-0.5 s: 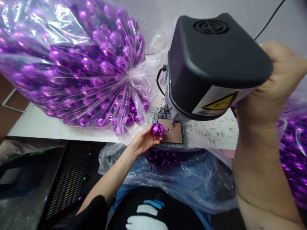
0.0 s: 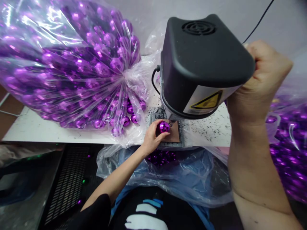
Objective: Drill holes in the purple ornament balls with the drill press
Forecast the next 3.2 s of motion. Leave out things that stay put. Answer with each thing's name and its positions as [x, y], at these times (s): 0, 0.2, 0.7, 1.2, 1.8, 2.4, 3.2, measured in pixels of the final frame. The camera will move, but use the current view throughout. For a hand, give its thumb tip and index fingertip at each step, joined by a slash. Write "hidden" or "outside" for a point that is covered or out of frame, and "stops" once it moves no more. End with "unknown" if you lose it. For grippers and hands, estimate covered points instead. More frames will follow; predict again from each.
drill press lever with red grip: [252, 64] [253, 65] [253, 63] [255, 67] [253, 65] [245, 123] hidden
left hand: [169, 132]/[164, 121] [172, 132]/[169, 123] [164, 124]/[161, 119] [171, 131]/[167, 122] [173, 130]/[168, 121] [172, 131]/[170, 125] [173, 132]/[170, 124]
right hand: [230, 52]/[243, 75] [231, 52]/[241, 74] [233, 49]/[247, 75] [234, 48]/[244, 74] [232, 51]/[248, 75] [229, 109]/[222, 119] unknown

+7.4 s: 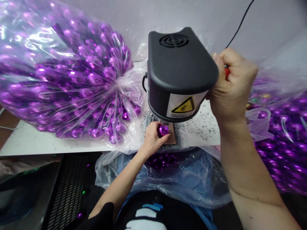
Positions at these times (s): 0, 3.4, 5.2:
left hand: [168, 133]/[163, 126] [168, 139]/[162, 128] [118, 136]/[125, 127]
right hand: [217, 48]/[215, 78] [225, 50]/[215, 80] unknown

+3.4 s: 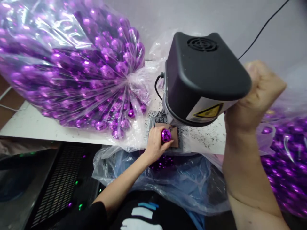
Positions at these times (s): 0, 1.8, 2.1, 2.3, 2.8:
shiny purple ornament ball: hidden [129, 131] [127, 122] [124, 118] [152, 133]
left hand: [172, 141]/[167, 130] [122, 131]/[130, 123] [127, 131]/[132, 130] [128, 120]/[126, 110] [149, 129]/[154, 129]

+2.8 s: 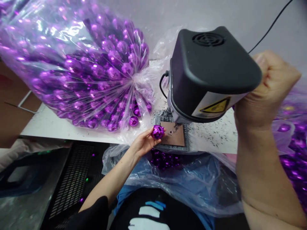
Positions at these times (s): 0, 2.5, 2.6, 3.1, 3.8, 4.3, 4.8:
shiny purple ornament ball: [158, 132] [174, 131] [174, 131] [173, 131] [174, 130] hidden hidden
drill press lever with red grip: hidden hidden hidden [219, 140] [269, 93] [264, 75] [263, 73]
left hand: [155, 127]/[160, 128] [179, 136]/[178, 127] [179, 136]/[177, 127] [179, 135]/[176, 127] [178, 133]/[175, 126] [167, 163]/[168, 148] [136, 119]/[138, 112]

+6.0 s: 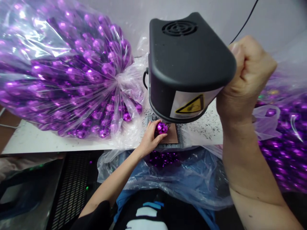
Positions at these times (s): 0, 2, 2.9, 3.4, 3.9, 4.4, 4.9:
shiny purple ornament ball: [162, 129] [165, 130] [165, 131] [165, 132] [166, 129] [164, 159] hidden
drill press lever with red grip: [235, 60] [230, 135] [216, 142] [220, 140] [225, 137] [242, 65] [240, 66]
left hand: [166, 133]/[162, 121] [170, 132]/[167, 127] [170, 132]/[167, 126] [170, 133]/[167, 126] [170, 132]/[166, 124] [167, 161]/[166, 146] [129, 117]/[126, 111]
right hand: [241, 39]/[230, 70] [207, 124]/[207, 119] [201, 129]/[200, 131] unknown

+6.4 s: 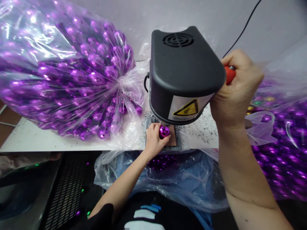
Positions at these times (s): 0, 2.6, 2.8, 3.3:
shiny purple ornament ball: [164, 131] [164, 133] [164, 132] [154, 167]
drill press lever with red grip: [229, 74] hidden [237, 92] [234, 74]
left hand: [167, 136]/[164, 127] [169, 134]/[164, 126] [169, 134]/[164, 126] [158, 162]/[157, 148]

